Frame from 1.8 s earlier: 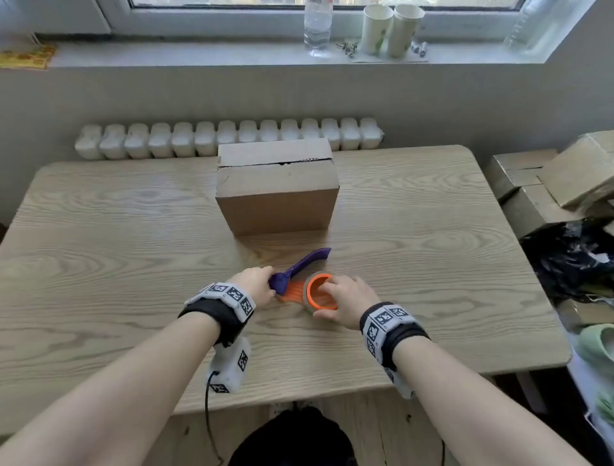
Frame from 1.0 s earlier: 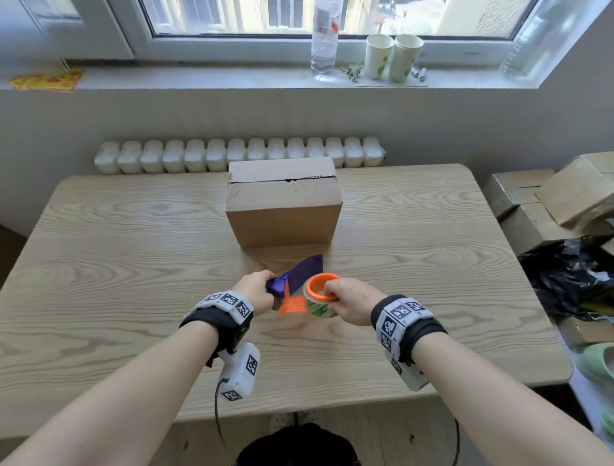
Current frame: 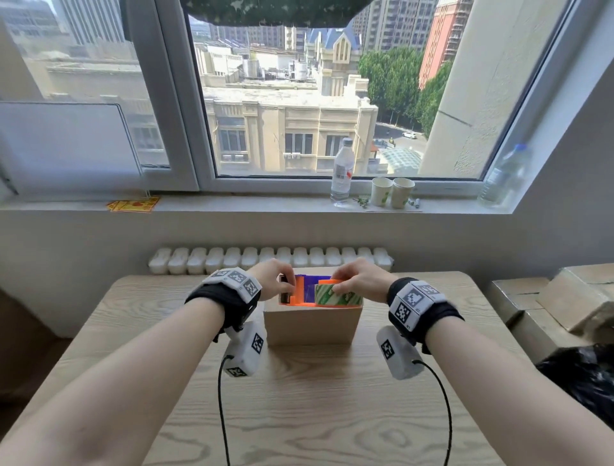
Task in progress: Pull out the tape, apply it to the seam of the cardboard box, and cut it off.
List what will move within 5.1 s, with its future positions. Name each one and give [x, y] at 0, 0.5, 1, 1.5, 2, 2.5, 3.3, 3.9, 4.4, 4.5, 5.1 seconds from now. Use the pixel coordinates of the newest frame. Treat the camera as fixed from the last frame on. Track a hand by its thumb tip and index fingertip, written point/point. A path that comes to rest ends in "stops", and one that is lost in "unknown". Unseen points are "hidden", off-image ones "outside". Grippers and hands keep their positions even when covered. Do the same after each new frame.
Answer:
orange and purple tape dispenser: [319, 292] [338, 264] [329, 267] [324, 267] [335, 265] [350, 262] [397, 273] [388, 286] [386, 289] [387, 289] [385, 294]
left hand: [295, 286]/[292, 287] [291, 256]/[309, 254] [282, 260]/[282, 259] [275, 263]/[275, 244] [263, 259]/[261, 258] [258, 262]/[257, 261] [260, 265]/[260, 263] [251, 282]/[251, 282] [255, 285]/[257, 284] [256, 286]/[257, 286] [262, 294]/[260, 289]
right hand: [334, 288]/[330, 287] [341, 254]/[341, 259] [331, 250]/[340, 256] [322, 249]/[329, 254] [328, 246]/[338, 253] [340, 245]/[349, 251] [378, 252]/[394, 260] [368, 272]/[384, 277] [365, 274]/[385, 280] [365, 275]/[386, 279] [363, 280]/[384, 283]

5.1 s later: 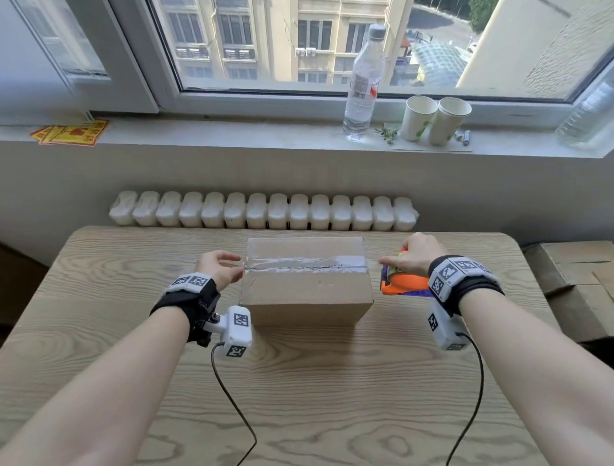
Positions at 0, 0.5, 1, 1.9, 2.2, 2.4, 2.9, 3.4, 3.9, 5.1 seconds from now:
brown cardboard box: [306, 282] [306, 282] [306, 282] [306, 282] [306, 282] [306, 282] [306, 282] [306, 282] [306, 282] [296, 266]
orange and purple tape dispenser: [407, 282] [406, 284] [408, 289] [407, 291] [412, 290] [414, 291] [420, 287] [422, 286] [423, 286] [415, 323]
left hand: [243, 270]/[241, 262] [246, 268]/[243, 269] [264, 280]/[259, 251] [312, 291]/[300, 257] [337, 296]/[306, 253] [353, 301]/[320, 254] [361, 294]/[334, 253] [368, 300]/[350, 258] [393, 310]/[358, 254] [356, 308]/[365, 272]
right hand: [378, 259]/[408, 266] [378, 261]/[407, 270] [382, 262]/[410, 275] [384, 261]/[411, 276] [389, 256]/[419, 274] [391, 253]/[422, 272] [407, 249]/[421, 274] [409, 261]/[418, 275] [409, 294]/[420, 280] [400, 306]/[414, 315]

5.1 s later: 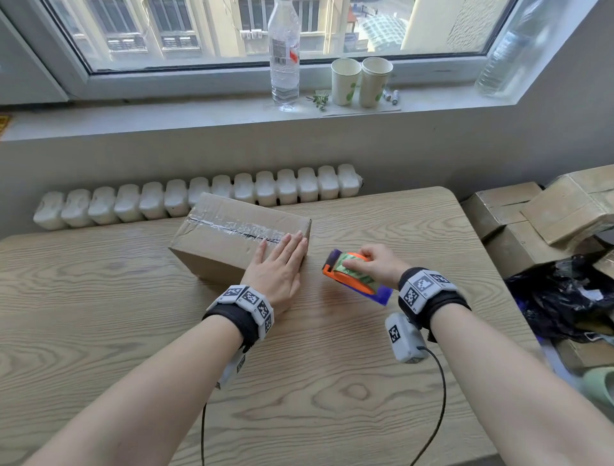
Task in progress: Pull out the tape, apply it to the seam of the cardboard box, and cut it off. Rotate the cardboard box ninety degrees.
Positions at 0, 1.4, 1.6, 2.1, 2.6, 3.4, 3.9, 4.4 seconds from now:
orange and purple tape dispenser: [356, 276] [362, 260] [361, 258] [380, 270] [365, 257] [362, 225] [369, 251] [359, 253]
left hand: [299, 271]/[305, 235] [308, 275]/[309, 234] [308, 276]/[308, 233] [308, 279]/[309, 232] [303, 278]/[310, 232] [300, 277]/[308, 248] [309, 264]/[317, 241] [304, 266]/[294, 229]
right hand: [341, 263]/[354, 269] [365, 235]/[386, 247] [366, 234]/[389, 245] [368, 247]/[394, 263] [368, 238]/[394, 247] [367, 209]/[395, 219] [377, 230]/[402, 245] [367, 230]/[389, 247]

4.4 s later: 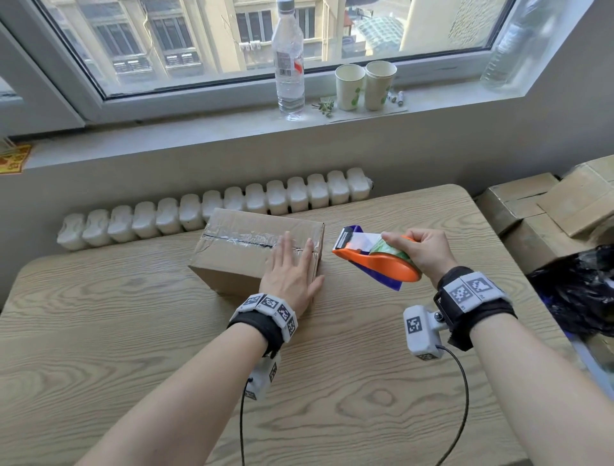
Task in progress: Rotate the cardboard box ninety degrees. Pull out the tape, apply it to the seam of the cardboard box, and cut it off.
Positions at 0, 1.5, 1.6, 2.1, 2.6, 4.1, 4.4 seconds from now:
brown cardboard box: [256, 253] [263, 267] stops
orange and purple tape dispenser: [376, 257] [304, 261] [302, 261] [314, 257] [328, 260] [345, 316] [343, 316]
left hand: [321, 273]/[309, 237] [263, 245]/[271, 244] [264, 248]/[265, 249] [249, 258]/[260, 243] [248, 252]/[246, 240] [201, 304]/[199, 305] [203, 303]/[200, 304]
right hand: [383, 234]/[406, 249] [289, 240]/[323, 240] [285, 240]/[321, 239] [295, 227]/[329, 238] [327, 232]/[344, 243] [311, 287]/[345, 291] [310, 287]/[344, 289]

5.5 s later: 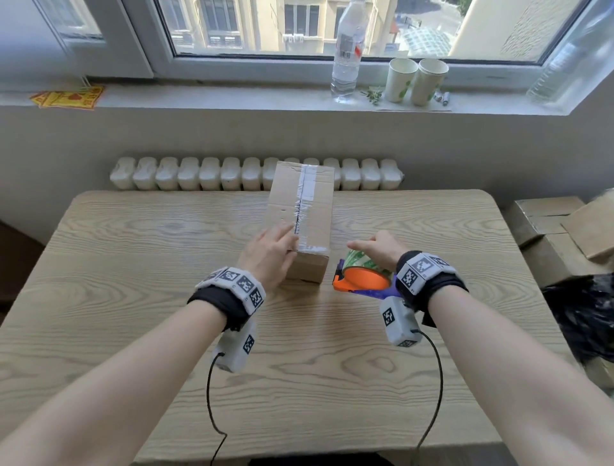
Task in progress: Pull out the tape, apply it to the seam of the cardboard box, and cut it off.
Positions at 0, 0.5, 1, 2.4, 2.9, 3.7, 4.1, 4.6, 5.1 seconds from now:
orange and purple tape dispenser: [365, 275] [402, 277] [449, 287] [434, 281] [418, 273] [437, 287] [440, 281] [442, 282] [445, 285]
left hand: [293, 249]/[296, 232] [328, 276]/[336, 244] [325, 276]/[335, 242] [330, 283]/[338, 242] [332, 289]/[340, 244] stops
right hand: [346, 243]/[372, 251] [358, 252]/[374, 260] [398, 253]/[413, 271] [402, 245]/[420, 256] [396, 242]/[420, 257] [403, 247]/[419, 263] stops

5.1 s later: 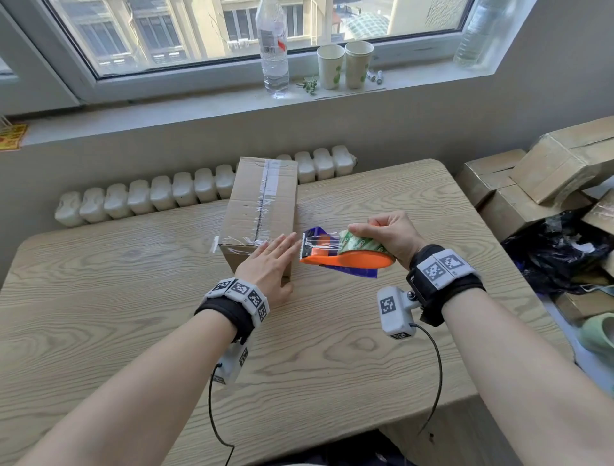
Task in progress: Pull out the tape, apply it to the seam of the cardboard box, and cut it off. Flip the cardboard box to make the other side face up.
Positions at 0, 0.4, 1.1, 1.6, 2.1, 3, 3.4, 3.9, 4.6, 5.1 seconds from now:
orange and purple tape dispenser: [347, 252] [351, 232] [307, 260] [301, 272] [254, 282] stops
left hand: [295, 280]/[302, 237] [287, 280]/[304, 239] [245, 258]/[245, 226] [237, 256]/[236, 226] [228, 255]/[214, 230] [220, 246]/[224, 241] [222, 243]/[222, 247] [223, 245]/[226, 246] [223, 246]/[229, 243] [235, 250]/[218, 225]
right hand: [349, 227]/[370, 237] [356, 212]/[378, 227] [312, 281]/[328, 282] [315, 302]/[321, 292] [292, 276]/[286, 240] [276, 248]/[275, 234] [280, 251]/[280, 242] [281, 245]/[282, 240] [288, 263]/[276, 226] [296, 267]/[260, 237]

